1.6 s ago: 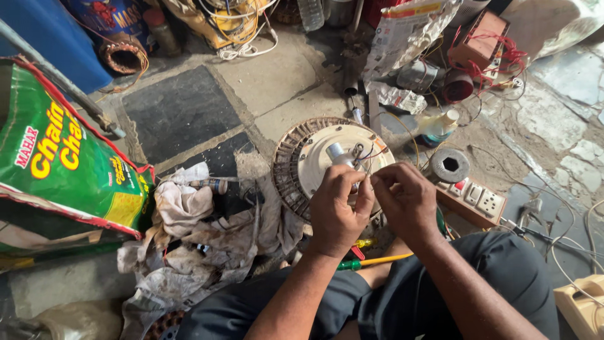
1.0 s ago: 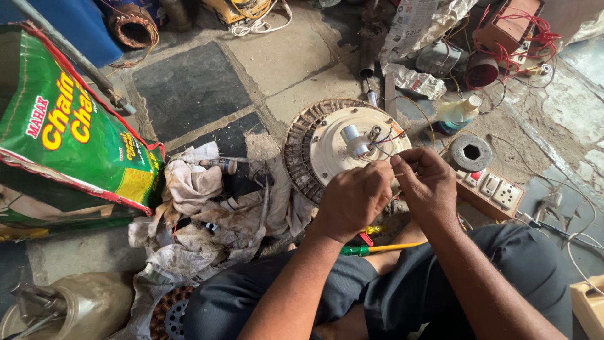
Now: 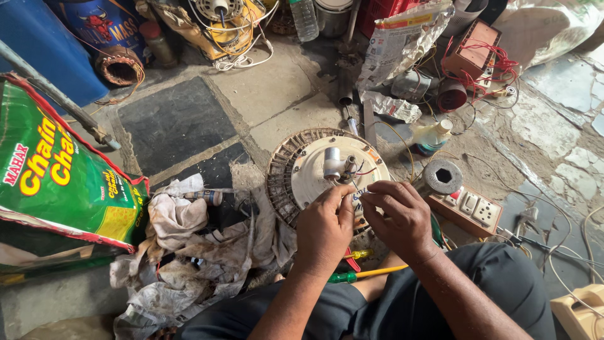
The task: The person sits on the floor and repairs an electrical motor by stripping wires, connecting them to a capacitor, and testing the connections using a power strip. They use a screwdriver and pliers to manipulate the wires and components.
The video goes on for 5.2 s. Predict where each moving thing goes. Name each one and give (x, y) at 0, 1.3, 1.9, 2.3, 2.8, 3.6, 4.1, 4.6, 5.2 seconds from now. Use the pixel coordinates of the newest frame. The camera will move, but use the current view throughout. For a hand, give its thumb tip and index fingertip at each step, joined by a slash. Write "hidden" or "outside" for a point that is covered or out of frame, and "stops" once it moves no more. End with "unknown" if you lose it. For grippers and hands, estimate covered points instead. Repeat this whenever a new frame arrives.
left hand: (350, 196)/(350, 188) (341, 208)/(353, 186) (339, 209)/(354, 187) (342, 211)/(353, 187) (343, 209)/(353, 188) (340, 206)/(351, 187) stops
right hand: (367, 201)/(367, 195) (367, 189)/(367, 186) (366, 192)/(367, 192) (368, 201)/(369, 188) (372, 191)/(368, 192) (366, 201)/(372, 188) (368, 196)/(368, 195) (369, 190)/(366, 191) (360, 199)/(365, 195)

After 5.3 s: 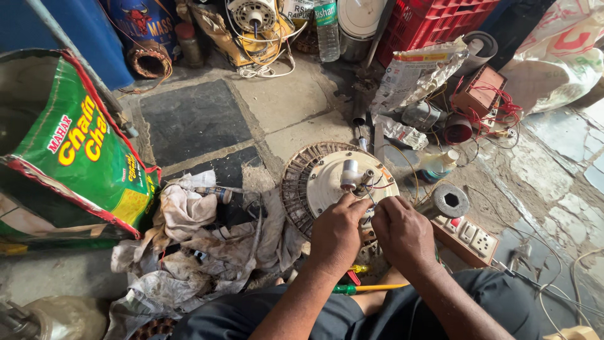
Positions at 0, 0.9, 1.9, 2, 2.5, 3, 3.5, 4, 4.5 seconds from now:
thin motor and capacitor lead wires: (371, 196) (378, 194) (382, 191) (381, 192) (379, 199) (375, 197) stops
left hand: (356, 217)/(369, 200) (373, 195)/(373, 188) (376, 197)/(378, 193) (378, 198)/(378, 199) (379, 207)/(375, 200) (373, 191)/(374, 195) (369, 191)/(371, 195) (370, 195)/(372, 197) (370, 195)/(372, 197)
right hand: (376, 213)/(381, 211) (395, 191)/(388, 193) (391, 197)/(389, 187) (389, 198)/(388, 187) (391, 193)/(391, 192) (378, 207)/(377, 200) (386, 207)/(390, 197) (387, 187)/(395, 172) (389, 206)/(385, 192)

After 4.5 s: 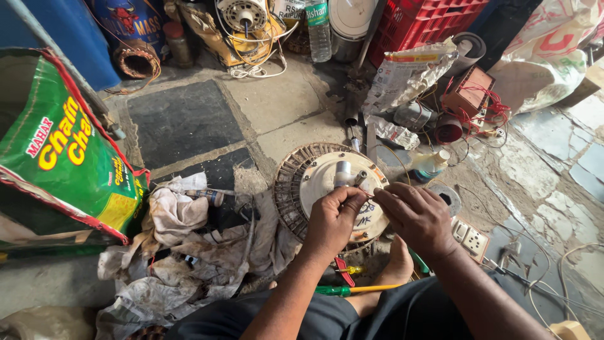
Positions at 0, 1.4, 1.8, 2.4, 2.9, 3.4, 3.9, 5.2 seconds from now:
left hand: (364, 197)/(366, 198) (363, 206)/(366, 204) (365, 205)/(366, 203) (365, 203)/(367, 201) (366, 205)/(367, 201) (365, 205)/(366, 201) (344, 190)/(342, 190) (377, 324)/(345, 319)
right hand: (383, 207)/(379, 193) (381, 216)/(378, 202) (381, 212)/(380, 202) (388, 199)/(386, 197) (377, 206)/(378, 201) (379, 214)/(379, 202) (409, 225)/(406, 226) outside

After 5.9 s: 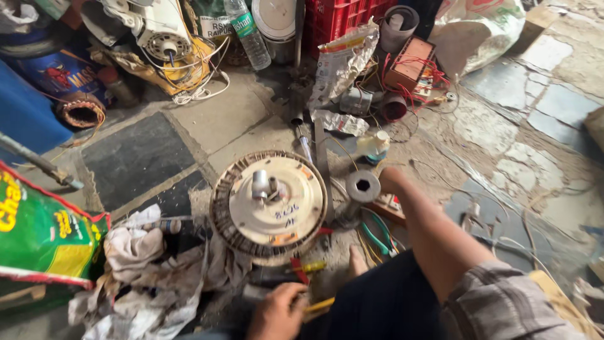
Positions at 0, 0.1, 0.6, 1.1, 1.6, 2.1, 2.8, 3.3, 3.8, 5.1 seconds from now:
yellow test lead wires: (351, 159) (351, 159) (350, 162) (474, 215) (261, 267) (226, 300) (188, 279) (235, 274) (254, 254) (319, 206)
black two-pin plug: hidden hidden hidden (463, 235) (463, 235) (451, 223) (437, 208) (433, 212) (427, 219) (427, 219)
steel pipe tool with hexagonal socket: (362, 187) (362, 187) (353, 202) (372, 184) stops
left hand: (306, 300)/(304, 286) (334, 280)/(327, 254) (355, 210)/(347, 199) (368, 208)/(358, 196) (243, 278)/(258, 262) (200, 281)/(211, 270) (153, 269)/(159, 270) (209, 260)/(211, 252) (258, 259)/(254, 256) (252, 213)/(247, 213)
right hand: (372, 184)/(373, 180) (369, 181)/(372, 177) (358, 177)/(357, 174) (497, 168)/(476, 171) (302, 298)/(308, 297) (416, 228)/(428, 200) (450, 209)/(439, 204) (435, 213)/(437, 213) (272, 276)/(266, 261) (349, 223)/(341, 214)

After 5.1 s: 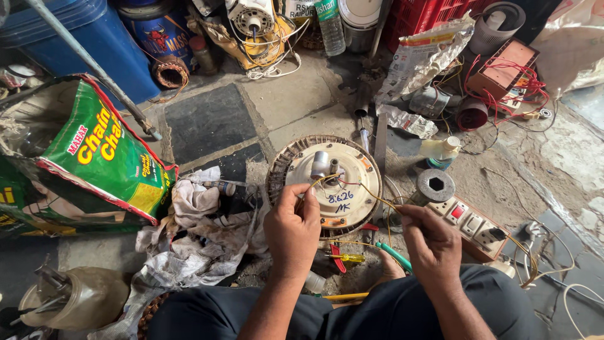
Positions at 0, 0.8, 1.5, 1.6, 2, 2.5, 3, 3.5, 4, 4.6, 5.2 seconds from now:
yellow test lead wires: (377, 198) (381, 197) (379, 202) (380, 202) (380, 200) (379, 202) (337, 241) (302, 270) (268, 272) (282, 255) (246, 249)
black two-pin plug: (497, 234) (497, 234) (497, 234) (497, 234) (497, 234) (497, 234) (497, 234) (501, 234) (503, 234) (534, 269) (534, 269)
left hand: (311, 191)/(307, 190) (311, 190)/(306, 190) (311, 194)/(306, 193) (315, 201)/(311, 201) (320, 208)/(315, 208) (320, 210)/(314, 211) (330, 239)/(334, 241) (281, 255)/(286, 257) (245, 256)/(246, 255) (260, 253)/(258, 246) (288, 221)/(289, 209)
right hand: (407, 221)/(399, 211) (406, 222)/(400, 211) (403, 223)/(396, 212) (403, 223)/(396, 211) (404, 222)/(398, 211) (400, 222)/(393, 212) (355, 251)/(359, 243) (461, 227)/(470, 195) (490, 238)/(495, 232) (399, 259)/(393, 251) (334, 249)/(330, 241)

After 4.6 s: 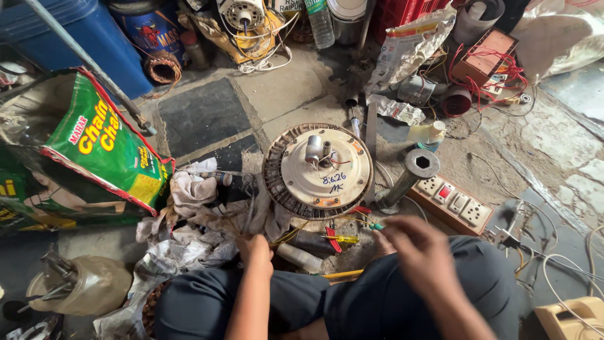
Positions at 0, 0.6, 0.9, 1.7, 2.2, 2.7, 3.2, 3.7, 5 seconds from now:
thin motor and capacitor lead wires: (332, 162) (332, 162) (332, 162) (325, 169) (332, 167) (337, 168) (338, 166) (334, 169) (325, 174)
yellow test lead wires: (281, 240) (246, 229) stops
left hand: (260, 239)/(257, 233) (289, 198)/(289, 187) (310, 174)/(309, 164) (320, 165)/(318, 159) (323, 167)/(321, 163) (326, 169)/(327, 164) (330, 169)/(328, 169) (327, 185)/(326, 178) (312, 197)/(315, 188)
right hand: (394, 234)/(388, 227) (331, 228)/(328, 221) (337, 207)/(333, 199) (330, 179)/(324, 178) (344, 177)/(346, 174) (344, 177)/(346, 172) (342, 178)/(345, 171) (346, 177)/(348, 173) (330, 178)/(329, 193)

